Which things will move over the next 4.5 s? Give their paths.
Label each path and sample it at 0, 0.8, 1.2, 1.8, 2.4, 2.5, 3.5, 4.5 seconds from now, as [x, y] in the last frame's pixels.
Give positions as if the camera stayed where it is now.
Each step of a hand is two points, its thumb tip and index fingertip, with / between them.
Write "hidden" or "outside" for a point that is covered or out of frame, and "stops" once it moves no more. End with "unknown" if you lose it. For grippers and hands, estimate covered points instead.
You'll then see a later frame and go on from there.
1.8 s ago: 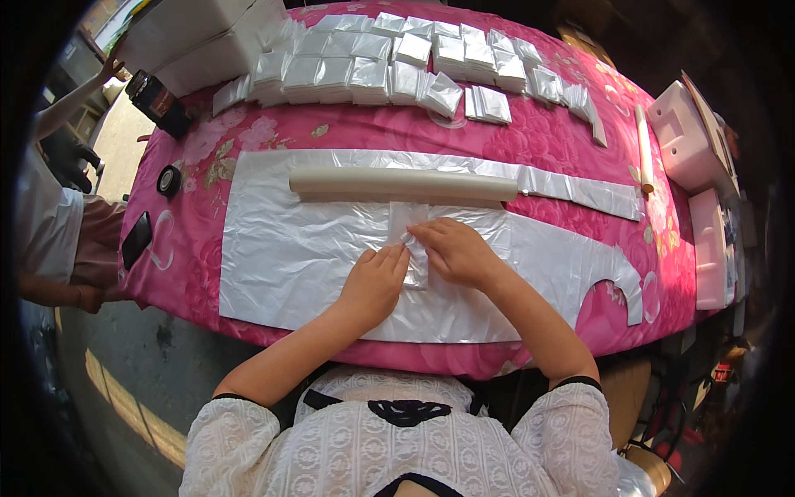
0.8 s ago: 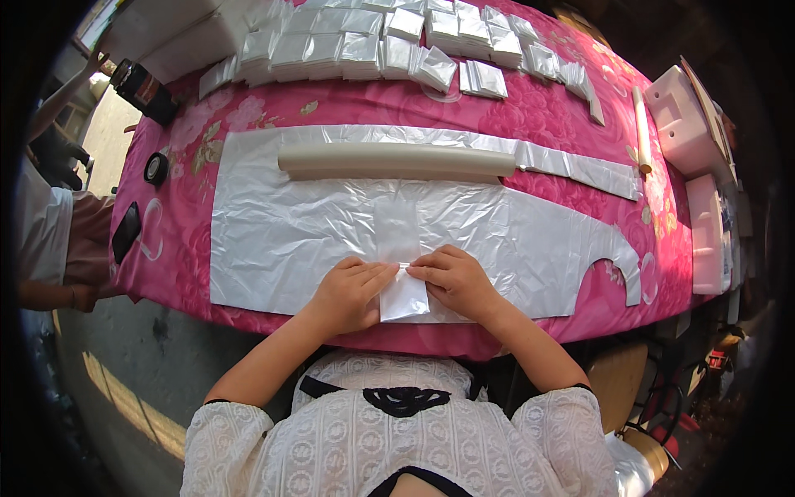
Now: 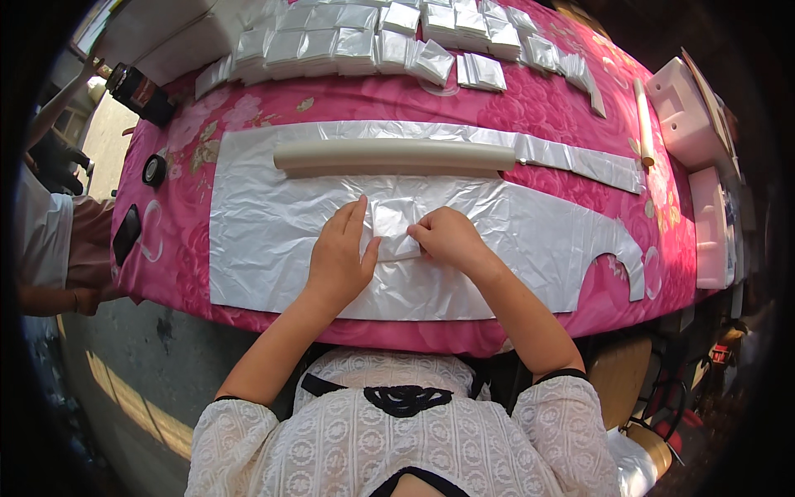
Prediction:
folded white plastic apron: [395, 231] [397, 231] [401, 229] [395, 234] [317, 330] [317, 333] [367, 288] [514, 89]
left hand: [380, 245]/[363, 199] [424, 267]/[393, 203] [427, 266]/[399, 199] [399, 292]/[388, 239] [332, 335]/[346, 337] [332, 334]/[345, 337] [364, 307]/[369, 295] [383, 288]/[394, 281]
right hand: [412, 229]/[421, 245] [417, 252]/[432, 245] [368, 105]/[342, 57] [462, 80]/[475, 57] [306, 339]/[302, 289] [304, 343]/[299, 294] [396, 273]/[392, 266] [189, 169]/[178, 106]

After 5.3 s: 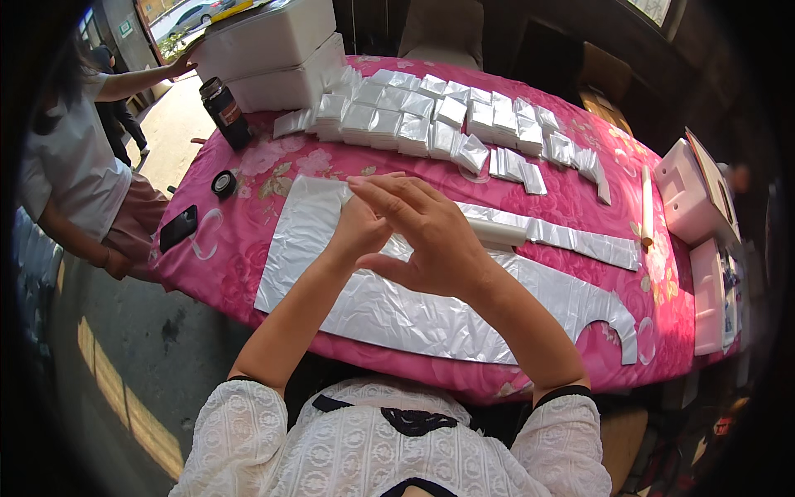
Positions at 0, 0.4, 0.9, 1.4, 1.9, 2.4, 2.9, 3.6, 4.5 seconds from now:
off-white plastic tube: [487, 231] [487, 231] [449, 246] [475, 290] [485, 299] [495, 301] [490, 305] stops
thin white plastic apron sheet: [416, 304] [416, 304] [416, 304] [416, 304] [416, 304] [490, 288] [447, 280] [435, 270] [476, 264]
left hand: [415, 215]/[405, 177] [386, 161]/[386, 157] [435, 308]/[437, 279] [479, 341]/[488, 296] [488, 360]/[502, 325] [500, 331]/[504, 312] [342, 284]/[341, 287] [351, 117]/[345, 104] [474, 317]/[478, 284]
right hand: [359, 260]/[351, 184] [360, 247]/[359, 226] [478, 312]/[490, 276] [531, 318]/[539, 293] [620, 321]/[624, 314] [530, 317]/[535, 311] [462, 388]/[489, 382] [473, 387]/[484, 383] [494, 275]/[501, 305]

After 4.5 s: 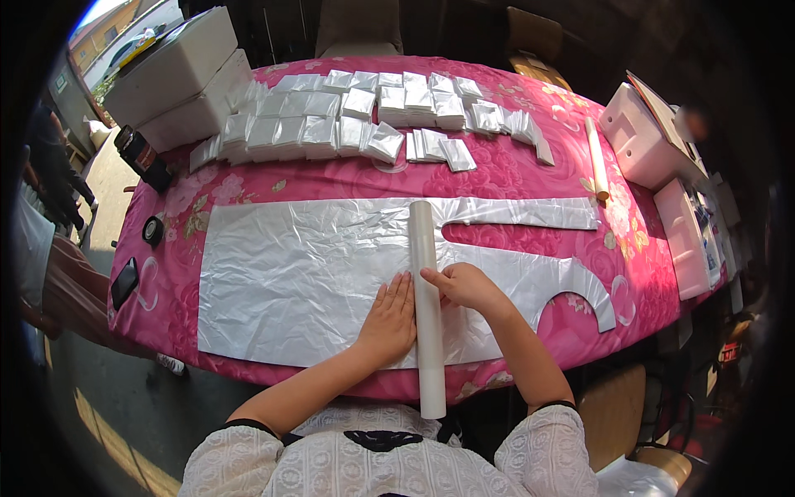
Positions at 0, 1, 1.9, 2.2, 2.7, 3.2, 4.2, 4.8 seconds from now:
off-white plastic tube: [427, 304] [434, 291] [349, 303] [234, 303] [210, 303] [292, 279] [340, 333] [335, 354]
thin white plastic apron sheet: [385, 267] [362, 277] [312, 283] [217, 291] [203, 285] [288, 255] [353, 316] [350, 327]
left hand: [413, 318]/[410, 282] [421, 314]/[417, 279] [231, 321]/[223, 289] [193, 362]/[190, 339] [242, 385]/[236, 361] [292, 366]/[309, 362] [295, 376]/[325, 397] [308, 410]/[310, 406]
right hand: [422, 269]/[441, 298] [218, 285]/[234, 253] [296, 372]/[272, 320] [232, 330]/[218, 301] [192, 297]/[210, 250] [272, 262]/[278, 248] [404, 218]/[403, 219] [386, 262]/[388, 267]

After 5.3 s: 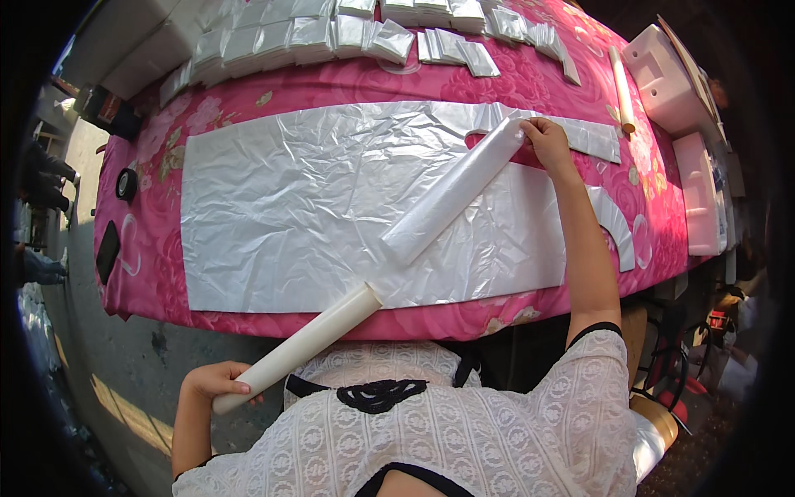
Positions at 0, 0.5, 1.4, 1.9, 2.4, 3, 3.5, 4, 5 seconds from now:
off-white plastic tube: [302, 347] [362, 237] [415, 197] [395, 249] [379, 135] stops
thin white plastic apron sheet: [452, 193] [360, 205] [353, 212] [358, 210] [360, 218] [362, 233] [366, 251] [364, 206] [367, 227]
left hand: [251, 392]/[268, 385] [353, 316]/[359, 268] [377, 338]/[369, 277] [370, 335]/[377, 284] [370, 331]/[387, 295] [345, 341]/[359, 326] [352, 299]/[360, 262] [349, 254]/[340, 209] [355, 279]/[366, 253]
right hand: [519, 122]/[517, 126] [384, 123]/[385, 126] [423, 213]/[413, 180] [406, 258]/[382, 235] [394, 140]/[373, 114] [393, 284]/[363, 263] [388, 272]/[371, 255] [382, 222]/[388, 232] [392, 245]/[373, 235]

